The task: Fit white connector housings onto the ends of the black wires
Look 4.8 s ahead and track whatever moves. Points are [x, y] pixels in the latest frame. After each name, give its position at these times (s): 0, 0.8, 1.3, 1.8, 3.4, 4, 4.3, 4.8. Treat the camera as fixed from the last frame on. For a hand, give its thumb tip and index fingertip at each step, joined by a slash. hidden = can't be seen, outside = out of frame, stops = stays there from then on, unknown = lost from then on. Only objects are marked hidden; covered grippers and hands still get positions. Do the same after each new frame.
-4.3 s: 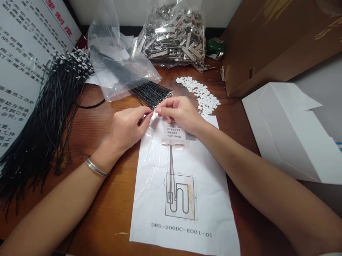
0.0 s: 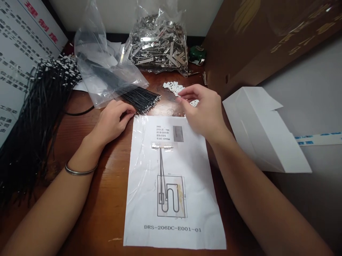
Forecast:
thin black wire: hidden hidden hidden [116, 85] hidden [123, 170] stops
small white connector housing: [177, 96] [141, 112] [141, 106] [140, 104] [147, 96] [139, 105] [138, 107] [137, 108]
left hand: [132, 113]/[135, 115] [129, 114]/[131, 114] [127, 115]/[129, 118] [115, 77]/[115, 76] [111, 97]/[116, 101] [141, 110]/[138, 115] [141, 109]/[139, 115] [143, 112]/[141, 118]
right hand: [179, 100]/[176, 99] [141, 112]/[140, 112] [140, 108]/[142, 106] [142, 104]/[144, 104] [148, 98]/[149, 98] [139, 106]/[139, 105] [138, 108]/[139, 107] [137, 109]/[139, 108]

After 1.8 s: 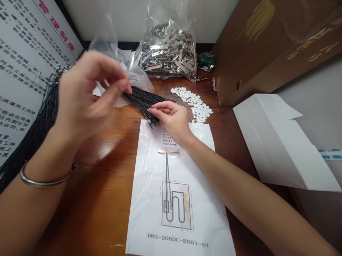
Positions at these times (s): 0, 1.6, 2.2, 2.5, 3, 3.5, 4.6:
thin black wire: [127, 91] hidden [129, 173] [128, 174] [127, 174] stops
small white connector housing: [149, 109] [155, 100] [148, 110] [147, 111] stops
left hand: [127, 83]/[127, 82] [123, 102]/[127, 105] [150, 115]/[146, 119] [150, 114]/[146, 119] [152, 116]/[148, 122] [151, 117]/[147, 120] [150, 115]/[149, 118]
right hand: [150, 109]/[152, 109] [157, 103]/[157, 103] [148, 111]/[148, 110] stops

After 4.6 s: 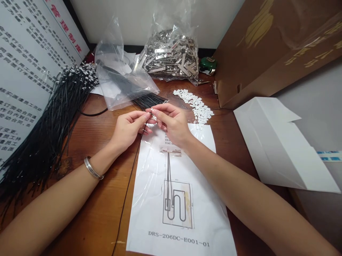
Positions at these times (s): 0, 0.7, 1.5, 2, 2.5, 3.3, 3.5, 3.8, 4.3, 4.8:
left hand: [154, 114]/[152, 117] [161, 120]/[157, 122] [155, 115]/[150, 120] [156, 114]/[150, 119] [154, 115]/[149, 117] [152, 113]/[149, 118] [153, 113]/[149, 117] [154, 113]/[147, 116] [151, 114]/[149, 119] [150, 114]/[149, 119]
right hand: [152, 110]/[152, 110] [151, 111]/[153, 110] [150, 111]/[153, 111] [150, 112]/[151, 112] [150, 111]/[151, 112] [150, 113]/[150, 112] [150, 112]/[150, 112] [149, 113]/[150, 113] [149, 114]/[150, 114] [150, 115]/[150, 117]

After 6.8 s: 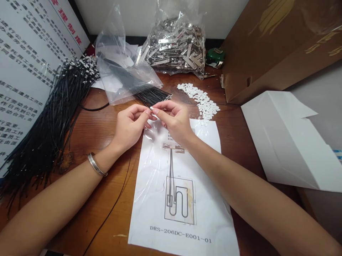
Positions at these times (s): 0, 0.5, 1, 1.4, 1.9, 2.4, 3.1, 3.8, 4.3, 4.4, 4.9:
thin black wire: [126, 174] [127, 174] [128, 175] [126, 175] [126, 175] [124, 176] [124, 175] [125, 175] [124, 175] [125, 176] [148, 149]
small white connector housing: [152, 108] [152, 110] [151, 110] [152, 109] [151, 111] [152, 113] [151, 109] [151, 110] [151, 108] [151, 108] [185, 90]
left hand: [152, 110]/[151, 114] [155, 111]/[152, 116] [155, 112]/[151, 116] [152, 110]/[150, 113] [151, 110]/[150, 114] [152, 112]/[150, 116] [150, 109]/[149, 113] [150, 110]/[149, 114] [151, 110]/[150, 114] [153, 111]/[152, 113] [158, 148]/[159, 141]
right hand: [152, 110]/[153, 110] [152, 107]/[155, 111] [150, 108]/[154, 112] [150, 106]/[155, 111] [150, 108]/[155, 113] [148, 112]/[156, 115] [151, 107]/[152, 111] [152, 109]/[153, 114] [151, 111]/[152, 113] [151, 108]/[153, 110] [190, 86]/[183, 90]

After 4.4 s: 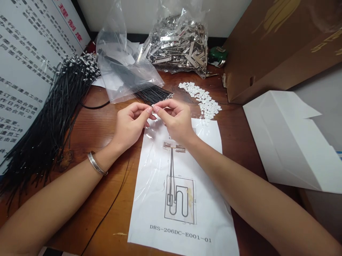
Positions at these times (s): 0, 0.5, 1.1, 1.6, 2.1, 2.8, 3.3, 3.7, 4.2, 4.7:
thin black wire: [125, 174] [149, 148] [65, 115] hidden hidden hidden hidden hidden hidden hidden
small white connector housing: [153, 106] [187, 89] hidden hidden hidden hidden hidden hidden hidden hidden
thin black wire: hidden hidden hidden hidden [148, 109] [148, 124] [149, 136] [148, 145] [172, 168] [138, 144]
small white connector housing: hidden hidden hidden hidden [206, 110] [164, 115] [165, 112] [165, 112] [163, 116] [162, 114]
left hand: [154, 109]/[153, 111] [159, 146]/[160, 140] [88, 89]/[84, 84] [143, 105]/[139, 109] [145, 114]/[140, 117] [137, 121]/[146, 119] [148, 138]/[146, 141] [153, 137]/[157, 133] [162, 135]/[157, 137] [154, 120]/[156, 125]
right hand: [153, 107]/[155, 109] [192, 85]/[185, 88] [192, 86]/[189, 86] [209, 98]/[207, 98] [203, 111]/[209, 111] [165, 114]/[167, 118] [165, 115]/[166, 114] [167, 112]/[166, 111] [162, 118]/[163, 115] [162, 117]/[160, 109]

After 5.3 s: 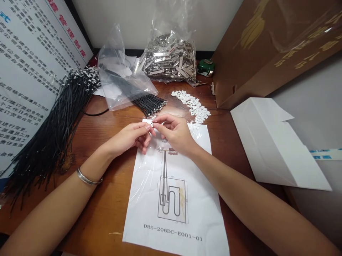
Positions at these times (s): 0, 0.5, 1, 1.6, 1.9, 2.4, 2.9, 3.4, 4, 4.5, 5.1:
thin black wire: [126, 160] [115, 178] [116, 178] [116, 178] [116, 178] [116, 179] [114, 180] [113, 182] stops
small white connector housing: [152, 125] [156, 119] [156, 117] [156, 119] [156, 121] stops
left hand: [153, 127]/[152, 136] [155, 121]/[154, 124] [155, 120]/[156, 121] [160, 122]/[155, 124] [160, 123]/[155, 125] [160, 125]/[156, 130] [160, 123]/[156, 126] [159, 125]/[156, 127] stops
right hand: [152, 125]/[152, 124] [156, 121]/[157, 116] [158, 119]/[158, 118] [158, 120]/[158, 120] [157, 121]/[158, 121] [156, 124]/[154, 123] [156, 123]/[157, 119] [157, 123]/[157, 121] [156, 123]/[157, 123] stops

